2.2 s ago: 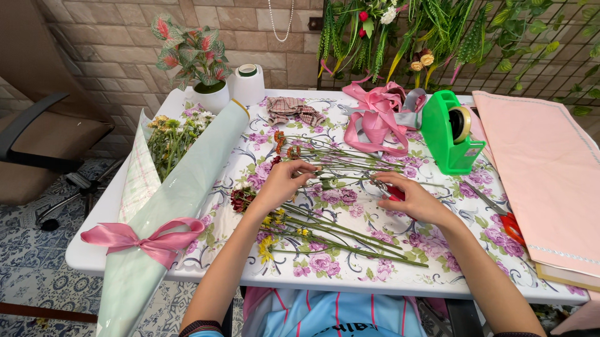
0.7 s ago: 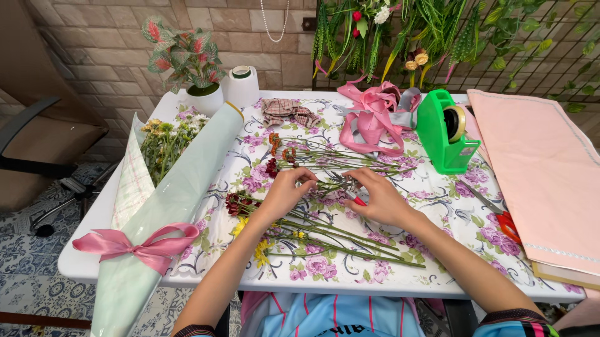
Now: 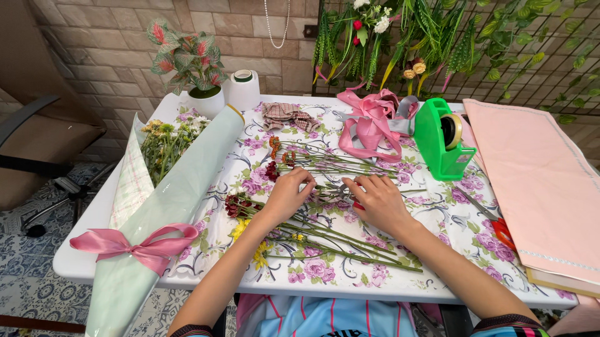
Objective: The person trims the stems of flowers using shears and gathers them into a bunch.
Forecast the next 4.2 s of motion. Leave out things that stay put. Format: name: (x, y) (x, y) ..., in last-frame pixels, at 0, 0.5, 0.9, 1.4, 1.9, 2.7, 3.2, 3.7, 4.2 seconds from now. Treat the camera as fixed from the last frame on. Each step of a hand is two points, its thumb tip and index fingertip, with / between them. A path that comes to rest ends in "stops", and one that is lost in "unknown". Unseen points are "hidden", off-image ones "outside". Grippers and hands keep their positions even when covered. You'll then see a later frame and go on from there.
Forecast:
red-handled pruning shears: (354, 196) (352, 198) (352, 200) (348, 198) (349, 199) (352, 197) (367, 196) (367, 200) (358, 203)
left hand: (313, 183)/(314, 185) (314, 185)/(315, 192) (312, 186)/(314, 192) (313, 187)/(315, 192) (313, 189)/(316, 193) (313, 188)/(315, 192) (314, 187)/(317, 190) (316, 192)/(317, 190) (312, 198)/(312, 195)
right hand: (356, 200)/(347, 181) (352, 204)/(346, 181) (352, 206)/(346, 181) (351, 203)/(344, 184) (352, 209)/(345, 186) (353, 206)/(344, 184) (361, 205)/(354, 183) (361, 214)/(357, 186) (351, 219)/(348, 194)

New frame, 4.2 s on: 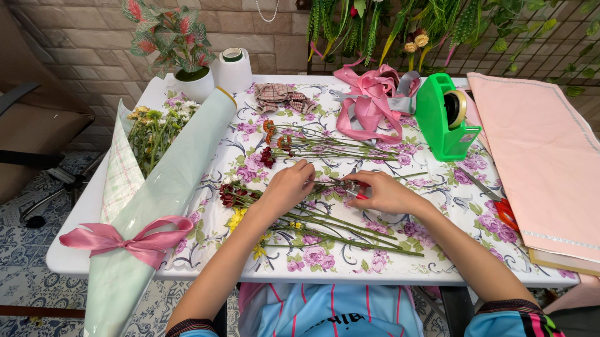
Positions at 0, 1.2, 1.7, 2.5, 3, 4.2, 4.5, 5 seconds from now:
red-handled pruning shears: (357, 189) (349, 181) (348, 180) (353, 180) (387, 193) (392, 188) (391, 190) (388, 194)
long-stemmed yellow-orange flower with buds: (340, 183) (332, 183) (331, 182) (333, 183) (339, 187) (339, 154) (340, 161) (340, 166)
left hand: (310, 184)/(310, 182) (313, 185)/(320, 180) (313, 185)/(320, 179) (313, 188)/(323, 182) (316, 189)/(321, 186) (316, 165)/(309, 146) (310, 159)/(309, 153) (318, 165)/(317, 157)
right hand: (350, 206)/(347, 180) (346, 192)/(340, 182) (347, 195)/(339, 181) (352, 193)/(345, 181) (381, 210)/(372, 194) (381, 204)/(370, 174) (378, 208)/(367, 180) (376, 210)/(367, 181)

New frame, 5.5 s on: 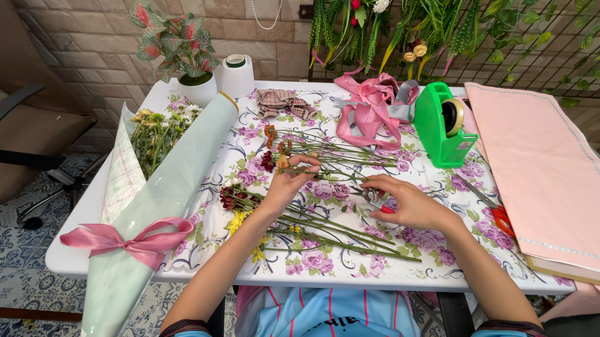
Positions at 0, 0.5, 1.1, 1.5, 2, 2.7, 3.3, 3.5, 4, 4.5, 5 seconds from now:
red-handled pruning shears: (380, 200) (375, 192) (361, 182) (365, 183) (366, 183) (364, 184) (364, 181) (369, 179) (355, 181) (349, 185) (350, 184)
left hand: (318, 169)/(319, 164) (317, 166)/(317, 164) (317, 173)/(321, 168) (316, 178)/(321, 175) (320, 177)/(329, 167) (320, 180)/(329, 169) (322, 178)/(330, 168) (320, 175)/(324, 162) (319, 180)/(320, 171) stops
right hand: (370, 215)/(361, 186) (365, 206)/(362, 174) (352, 200)/(354, 174) (356, 200)/(357, 180) (357, 203)/(358, 182) (355, 198)/(355, 180) (356, 195)/(354, 178) (362, 195)/(358, 177) (349, 198)/(344, 170) (348, 195)/(345, 171) (354, 192)/(351, 175)

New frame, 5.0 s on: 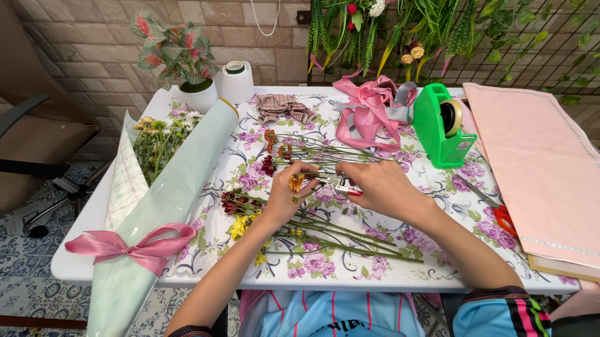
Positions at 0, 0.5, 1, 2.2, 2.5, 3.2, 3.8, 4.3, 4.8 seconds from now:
red-handled pruning shears: (349, 185) (353, 177) (350, 181) (349, 188) (349, 189) (354, 189) (369, 191) (357, 200) (357, 197)
left hand: (316, 180)/(317, 176) (318, 175)/(317, 171) (312, 171)/(316, 171) (316, 180)/(312, 181) (317, 181)/(313, 183) (319, 183)/(310, 189) (319, 176)/(318, 174) (316, 170)/(315, 163) (319, 171)/(318, 165)
right hand: (352, 194)/(349, 177) (349, 194)/(342, 164) (346, 198)/(338, 172) (346, 202)/(341, 178) (347, 203)/(342, 179) (352, 205)/(345, 183) (365, 205)/(356, 175) (352, 211)/(343, 182) (350, 208)/(344, 179)

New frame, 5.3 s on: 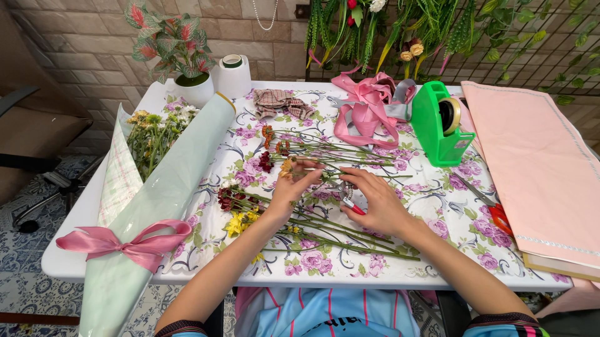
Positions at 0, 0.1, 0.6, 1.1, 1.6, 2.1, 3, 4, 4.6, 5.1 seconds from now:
red-handled pruning shears: (352, 198) (352, 199) (359, 201) (348, 184) (350, 185) (369, 179) (364, 192) (365, 185) (351, 195) (352, 194)
long-stemmed yellow-orange flower with buds: (337, 175) (338, 175) (339, 183) (334, 188) (336, 193) (340, 189) (330, 177) stops
left hand: (320, 172)/(313, 167) (312, 164)/(306, 158) (313, 165)/(315, 162) (320, 173)/(322, 169) (322, 176)/(324, 175) (318, 170)/(321, 167) (295, 151)/(289, 142) (311, 167)/(311, 166) (320, 176)/(316, 171) (321, 176)/(317, 173)
right hand: (343, 209)/(340, 177) (342, 209)/(339, 178) (349, 215)/(339, 185) (339, 197)/(334, 167) (341, 197)/(338, 172) (358, 193)/(355, 164) (354, 207)/(341, 181) (354, 198)/(346, 168) (344, 205)/(343, 174) (347, 203)/(345, 177)

